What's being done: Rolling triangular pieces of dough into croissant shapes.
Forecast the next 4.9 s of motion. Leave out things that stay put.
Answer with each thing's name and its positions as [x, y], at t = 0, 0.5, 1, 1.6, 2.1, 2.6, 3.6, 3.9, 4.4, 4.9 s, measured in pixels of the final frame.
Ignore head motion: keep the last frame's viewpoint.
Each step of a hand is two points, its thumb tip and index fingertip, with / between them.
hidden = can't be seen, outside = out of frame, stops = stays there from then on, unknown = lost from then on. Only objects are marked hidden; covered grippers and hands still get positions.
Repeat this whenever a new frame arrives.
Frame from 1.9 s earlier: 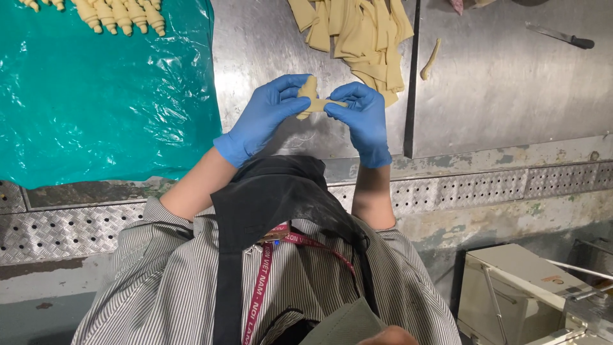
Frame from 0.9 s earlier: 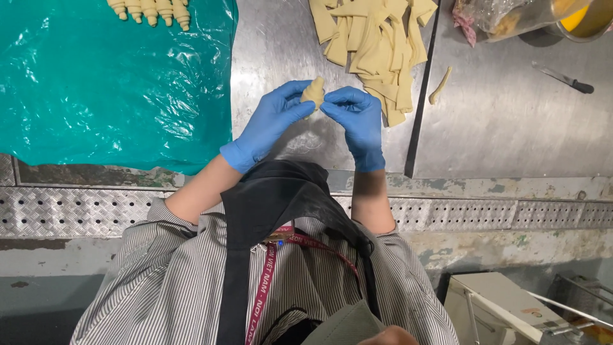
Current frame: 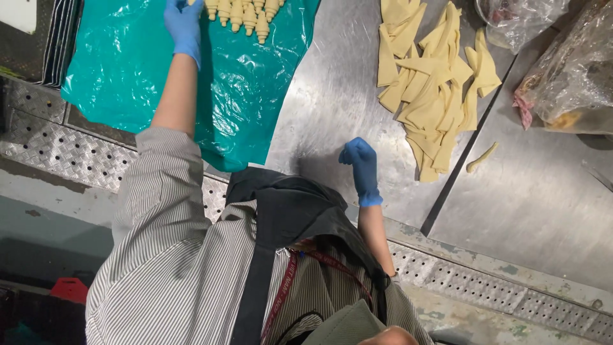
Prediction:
pale croissant dough piece: [191, 3] [240, 16] stops
pale croissant dough piece: hidden hidden [435, 153] [370, 138] [347, 155] [340, 144] [334, 136] [333, 134] [335, 123] [339, 115]
left hand: outside outside [324, 131]/[329, 120] [353, 133]/[359, 148] [349, 164]/[346, 161] [337, 169]/[338, 169] [332, 165]/[326, 168] [332, 163]/[311, 163] [319, 153]/[323, 136] [329, 140]/[327, 138]
right hand: [347, 144]/[348, 154] [348, 157]/[345, 159] [435, 147]/[447, 148] [379, 139]/[385, 131] [351, 151]/[343, 143] [346, 129]/[338, 125] [349, 90]/[350, 95] [350, 80]/[358, 77] [328, 152]/[338, 138] [330, 140]/[333, 137]

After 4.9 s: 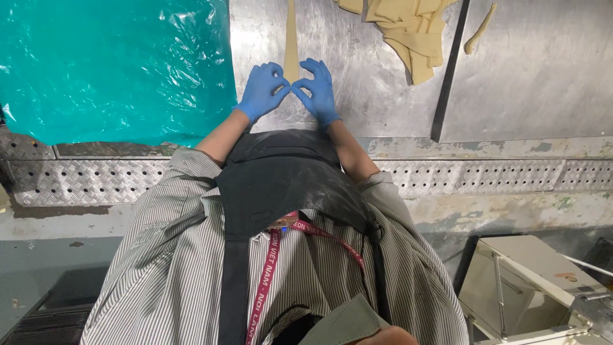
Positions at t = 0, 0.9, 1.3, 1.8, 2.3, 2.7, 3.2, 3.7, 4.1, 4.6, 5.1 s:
pale croissant dough piece: [291, 56] [292, 60] [290, 54] [290, 54] [290, 57] [291, 57] [306, 66] [330, 102] [334, 94] [330, 99] [315, 84]
left hand: [290, 90]/[287, 88] [286, 84]/[284, 76] [289, 87]/[285, 84] [288, 74]/[286, 72] [293, 82]/[293, 74] [291, 69]/[296, 59] [305, 64]/[309, 46] [322, 95]/[338, 83] [333, 109]/[339, 80] [324, 112]/[330, 72] [321, 100]/[323, 67]
right hand: [292, 89]/[294, 85] [296, 85]/[299, 80] [290, 82]/[297, 78] [291, 82]/[295, 77] [295, 71]/[296, 65] [312, 76]/[310, 72] [321, 77]/[325, 53] [345, 107]/[348, 92] [343, 100]/[353, 89] [345, 104]/[345, 92] [334, 97]/[336, 90]

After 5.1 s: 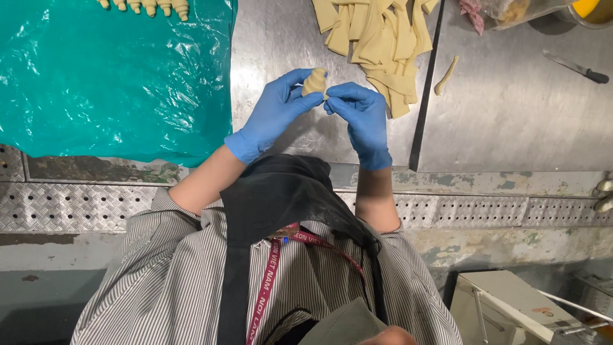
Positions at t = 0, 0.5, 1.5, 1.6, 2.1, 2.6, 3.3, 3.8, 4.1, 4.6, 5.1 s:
pale croissant dough piece: [315, 84] [284, 99] [76, 7] stops
pale croissant dough piece: hidden hidden hidden hidden [388, 112] [393, 99] [347, 87] [298, 114] [289, 109] [283, 103] [282, 100]
left hand: [319, 99]/[320, 76] [284, 95]/[306, 87] [154, 26]/[139, 17] [233, 72]/[231, 70] [282, 107]/[271, 114] [286, 108]/[274, 114] [303, 78]/[322, 111] [298, 124]/[299, 122] [290, 125]/[291, 126] [283, 134]/[287, 135] [290, 132]/[281, 142]
right hand: [328, 102]/[330, 97] [302, 106]/[320, 92] [321, 86]/[318, 82] [334, 81]/[332, 73] [406, 105]/[408, 101] [396, 93]/[405, 90] [336, 104]/[336, 94] [299, 105]/[290, 101] [286, 90]/[282, 89] [283, 52]/[279, 52] [280, 47]/[282, 34]

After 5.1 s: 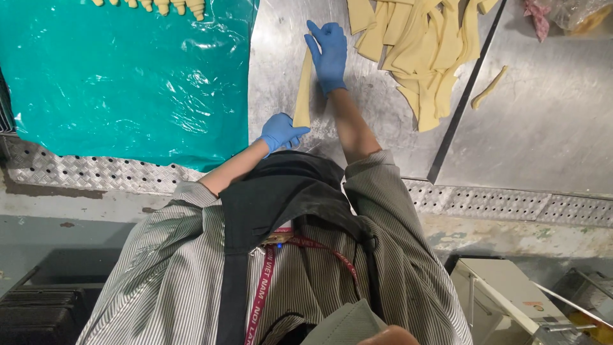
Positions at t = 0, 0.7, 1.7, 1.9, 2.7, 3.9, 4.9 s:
pale croissant dough piece: [304, 94] [306, 84] [307, 87] [308, 87] [310, 81] [321, 83] [353, 135]
left hand: [309, 130]/[299, 138] [300, 121]/[299, 114] [298, 114]/[297, 110] [300, 110]/[296, 108] [304, 100]/[302, 94] [318, 83]/[321, 67] [348, 136]/[354, 109]
right hand: [307, 35]/[311, 20] [304, 121]/[307, 110] [313, 113]/[315, 108] [307, 111]/[312, 107] [305, 98]/[313, 97] [334, 87]/[334, 73] [363, 132]/[369, 119]

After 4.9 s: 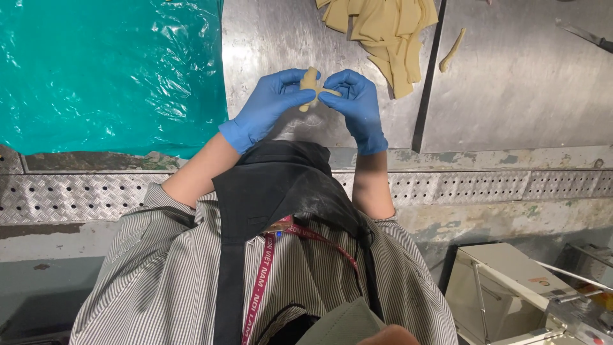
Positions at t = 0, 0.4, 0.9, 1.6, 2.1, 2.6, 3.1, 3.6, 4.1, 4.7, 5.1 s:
pale croissant dough piece: [310, 88] [305, 88] [299, 83] [273, 83] [160, 33] [98, 5] outside stops
pale croissant dough piece: hidden hidden hidden hidden hidden hidden [406, 58] [406, 53] [345, 95] [295, 82] [284, 73]
left hand: [309, 97]/[313, 75] [305, 97]/[306, 68] [303, 98]/[301, 70] [270, 93]/[280, 73] [155, 40]/[159, 27] unknown
right hand: [325, 97]/[329, 85] [322, 96]/[327, 83] [315, 95]/[315, 86] [292, 95]/[294, 87] [269, 88]/[271, 85] [290, 95]/[285, 97] [387, 76]/[402, 67] [383, 71]/[392, 62] [350, 84]/[352, 79] [293, 62]/[288, 61] [284, 20]/[279, 23]

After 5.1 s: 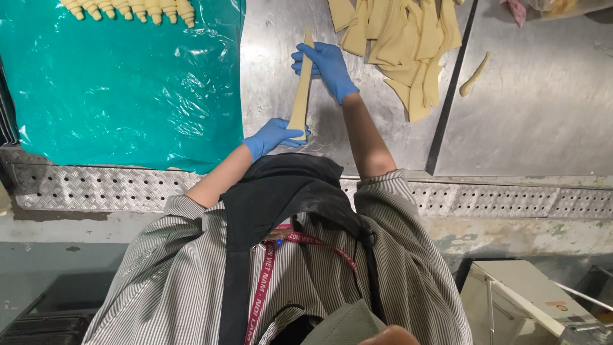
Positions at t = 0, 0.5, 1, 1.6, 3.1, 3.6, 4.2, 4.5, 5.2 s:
pale croissant dough piece: [302, 96] [299, 93] [296, 96] [300, 83] [303, 78] [304, 75] [303, 76] [304, 76] [310, 70]
left hand: [301, 130]/[306, 130] [301, 136]/[302, 140] [302, 132]/[296, 143] [296, 122]/[294, 117] [301, 108]/[299, 102] [299, 94]/[297, 89] [304, 84]/[308, 69] [305, 94]/[310, 72] [313, 78]/[315, 63]
right hand: [303, 46]/[299, 47] [300, 26]/[297, 27] [304, 42]/[312, 21] [301, 121]/[301, 115] [303, 103]/[307, 99] [303, 95]/[308, 91] [314, 78]/[315, 78] [320, 82]/[320, 81] [328, 82]/[329, 69]

